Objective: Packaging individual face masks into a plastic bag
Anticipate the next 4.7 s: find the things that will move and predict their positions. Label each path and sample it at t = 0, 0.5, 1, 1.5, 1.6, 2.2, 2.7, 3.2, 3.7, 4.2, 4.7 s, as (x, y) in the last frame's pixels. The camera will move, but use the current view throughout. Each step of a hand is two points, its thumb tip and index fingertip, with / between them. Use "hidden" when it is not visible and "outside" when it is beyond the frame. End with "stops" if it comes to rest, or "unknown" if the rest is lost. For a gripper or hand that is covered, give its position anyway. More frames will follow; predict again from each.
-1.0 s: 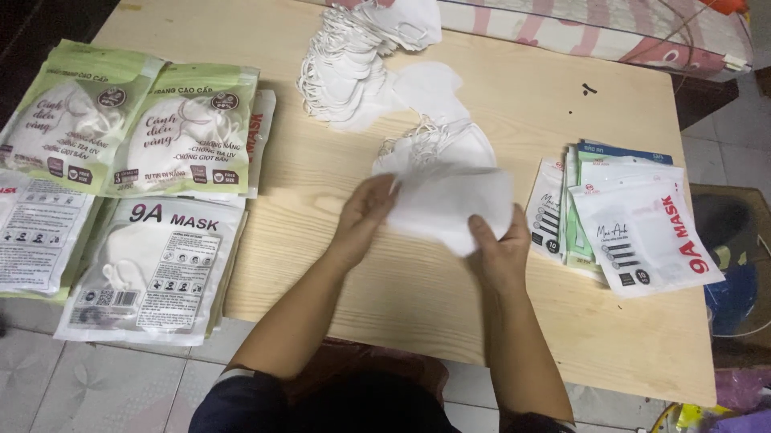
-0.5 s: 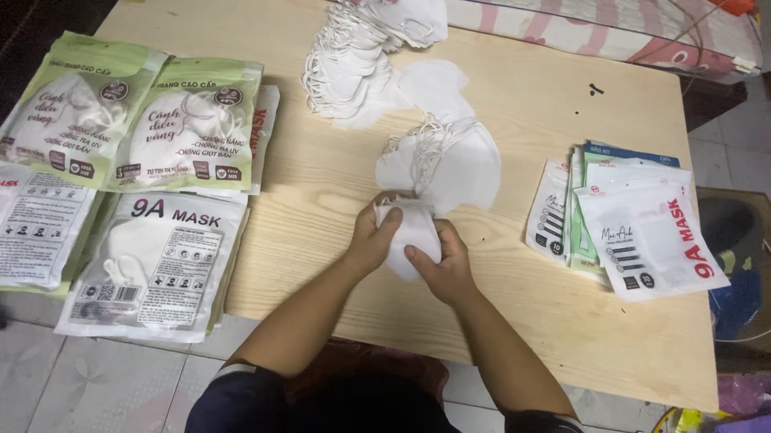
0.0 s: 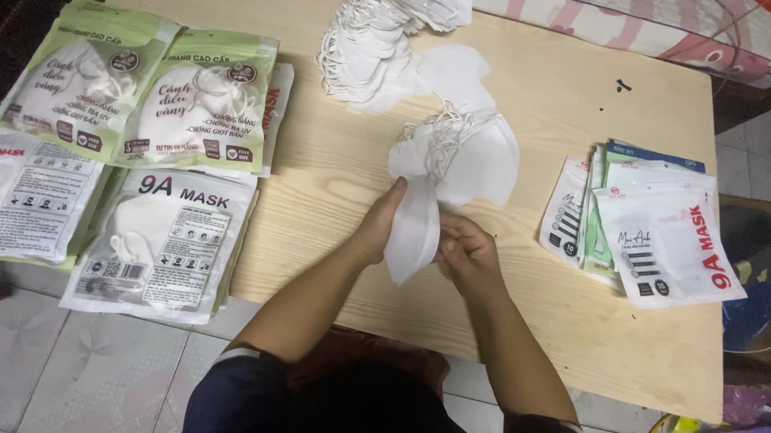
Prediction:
right hand: (446, 239)/(432, 217) (436, 240)/(430, 217) (433, 242)/(450, 198) (430, 244)/(428, 230) (426, 246)/(427, 233) (434, 236)/(428, 223) (430, 238)/(427, 222) (427, 244)/(424, 221) (435, 234)/(443, 197) (439, 238)/(436, 211) (433, 241)/(432, 217)

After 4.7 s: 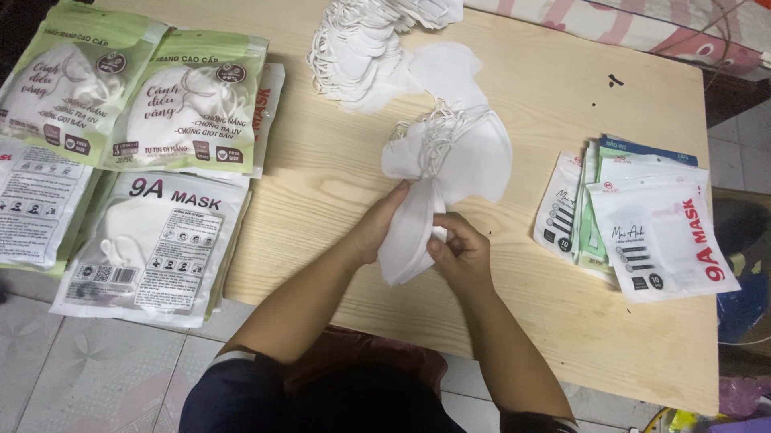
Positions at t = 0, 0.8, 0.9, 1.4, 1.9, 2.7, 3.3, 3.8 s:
small stack of white face masks: (411, 231) (412, 233) (412, 233) (412, 232) (414, 233) (416, 233) (450, 220) (438, 224)
left hand: (410, 185)/(427, 189) (412, 179)/(428, 188) (411, 180)/(427, 189) (414, 179)/(430, 186) (414, 181)/(428, 188) (420, 176)/(432, 187) (417, 198)/(394, 161) (454, 269)/(441, 247)
right hand: (428, 239)/(426, 215) (437, 229)/(431, 208) (436, 235)/(428, 214) (437, 231)/(431, 211) (431, 234)/(431, 208) (431, 240)/(446, 201) (477, 226)/(482, 209) (476, 225)/(475, 188)

